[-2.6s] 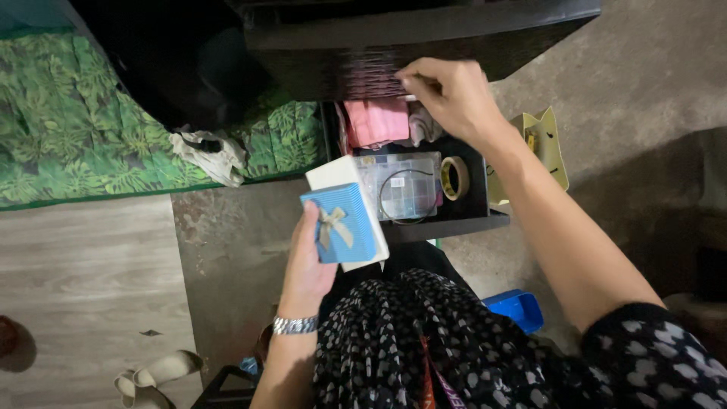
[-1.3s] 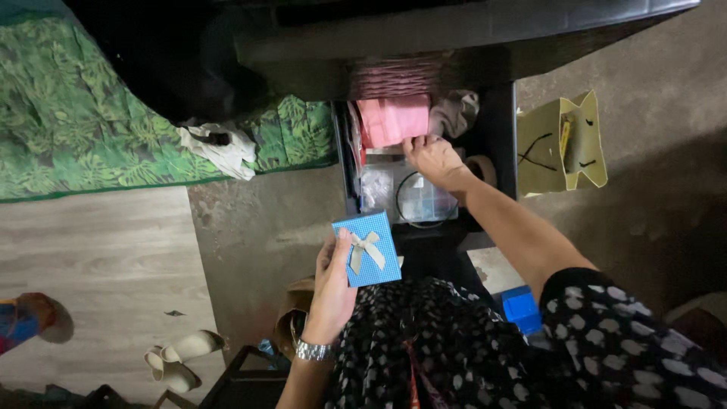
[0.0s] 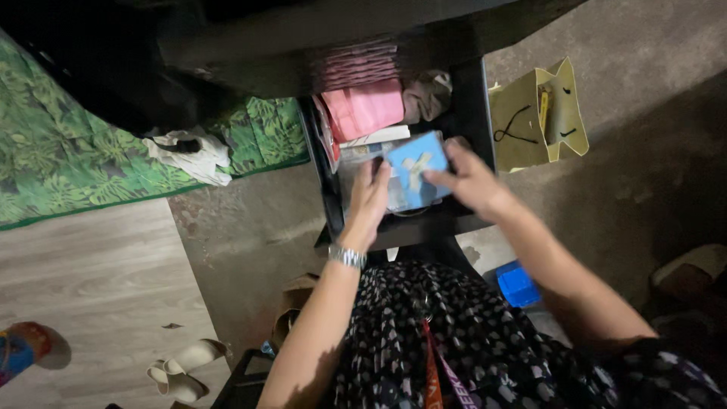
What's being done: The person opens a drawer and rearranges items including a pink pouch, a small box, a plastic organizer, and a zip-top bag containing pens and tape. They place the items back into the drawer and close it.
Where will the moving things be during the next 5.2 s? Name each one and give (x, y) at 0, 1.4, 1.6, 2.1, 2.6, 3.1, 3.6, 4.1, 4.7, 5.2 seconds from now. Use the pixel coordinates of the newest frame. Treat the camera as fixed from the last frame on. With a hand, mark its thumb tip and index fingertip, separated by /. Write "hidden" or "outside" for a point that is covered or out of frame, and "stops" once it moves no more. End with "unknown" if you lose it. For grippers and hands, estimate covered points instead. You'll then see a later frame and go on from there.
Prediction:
small blue gift box with bow: (417, 169) (407, 187) (409, 188) (402, 186) (402, 186) (402, 186) (402, 186) hidden hidden hidden
black drawer with round tin and bottles: (363, 34) (363, 34) (363, 34) (363, 34) (363, 34) outside (405, 19) (393, 108) (326, 169) (341, 163)
white and yellow cartoon card holder: hidden hidden hidden hidden hidden hidden hidden (263, 24) (263, 24) (278, 32)
left hand: (387, 168)/(385, 166) (365, 192)/(371, 153) (381, 188)/(391, 155) (383, 188)/(388, 159) (388, 190)/(380, 162) (352, 29)/outside (395, 65)/(361, 19) (401, 223)/(374, 192) (397, 235)/(372, 196) (405, 239)/(379, 204)
right hand: (424, 172)/(433, 144) (423, 186)/(422, 169) (426, 183)/(423, 162) (448, 148)/(446, 133) (452, 158)/(448, 151) (408, 53)/(401, 58) (413, 82)/(405, 79) (427, 177)/(411, 178) (422, 216)/(407, 204) (344, 43)/(347, 38)

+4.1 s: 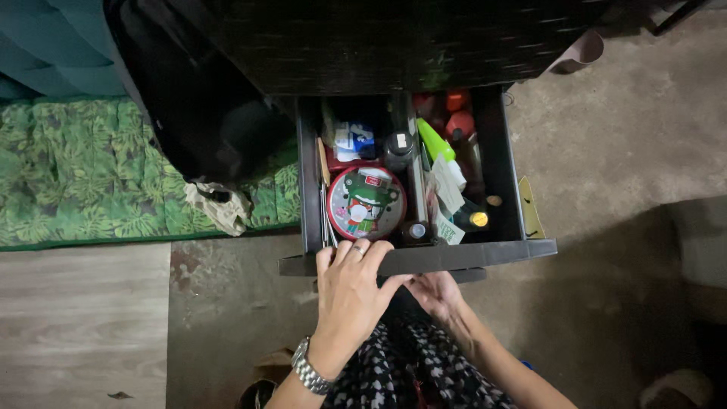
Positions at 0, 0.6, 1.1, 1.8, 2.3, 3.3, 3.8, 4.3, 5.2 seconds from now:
black drawer with round tin and bottles: (413, 187) (387, 201) (393, 203) (407, 197) (415, 196) (420, 188) stops
white and yellow cartoon card holder: (327, 123) (327, 123) (331, 129) (336, 137) (331, 149) (437, 205) (470, 206) (494, 202) (513, 336)
left hand: (408, 276)/(390, 247) (404, 286)/(388, 250) (409, 291)/(392, 258) (408, 292)/(398, 252) (407, 292)/(396, 253) (357, 239)/(351, 229) (326, 239)/(322, 240) (329, 237)/(335, 184) (476, 204)/(456, 163)
right hand: (422, 259)/(408, 258) (427, 270)/(413, 262) (370, 146)/(372, 143) (347, 164)/(347, 142) (336, 164)/(340, 153) (468, 216)/(467, 185) (503, 219)/(507, 197) (533, 229)/(542, 201) (530, 297)/(514, 296)

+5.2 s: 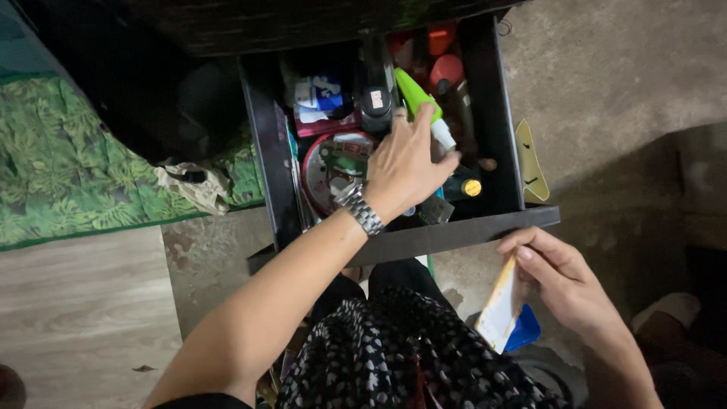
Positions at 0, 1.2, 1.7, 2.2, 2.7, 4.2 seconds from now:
white and yellow cartoon card holder: (502, 304) (499, 307) (497, 306) (497, 307) (501, 304) (495, 237)
white paper card: hidden hidden (392, 176) (344, 160) (247, 128) hidden
left hand: (457, 157)/(431, 109) (445, 167)/(434, 151) (394, 168)/(381, 136) (324, 160)/(310, 142) (245, 134)/(240, 109) (291, 118)/(287, 99)
right hand: (523, 254)/(504, 255) (510, 244)/(491, 246) (507, 243)/(486, 248) (506, 244)/(486, 248) (503, 244)/(484, 249) (408, 206)/(420, 199)

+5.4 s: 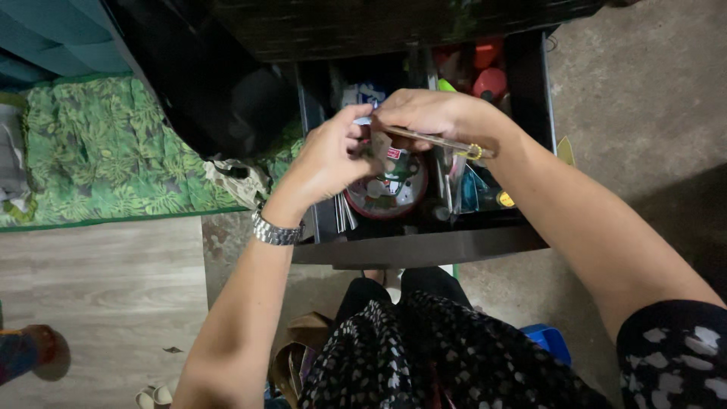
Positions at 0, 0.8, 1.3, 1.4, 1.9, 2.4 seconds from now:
white and yellow cartoon card holder: (429, 139) (464, 142) (460, 147) (460, 146) (478, 130) (482, 135)
left hand: (387, 164)/(370, 106) (347, 134)/(357, 118) (351, 131)/(354, 127) (353, 123)/(355, 128) (350, 130)/(343, 117) (343, 145)/(344, 126)
right hand: (373, 120)/(391, 146) (402, 112)/(400, 126) (394, 119)/(399, 126) (394, 120)/(396, 125) (415, 87)/(403, 99) (415, 92)/(405, 99)

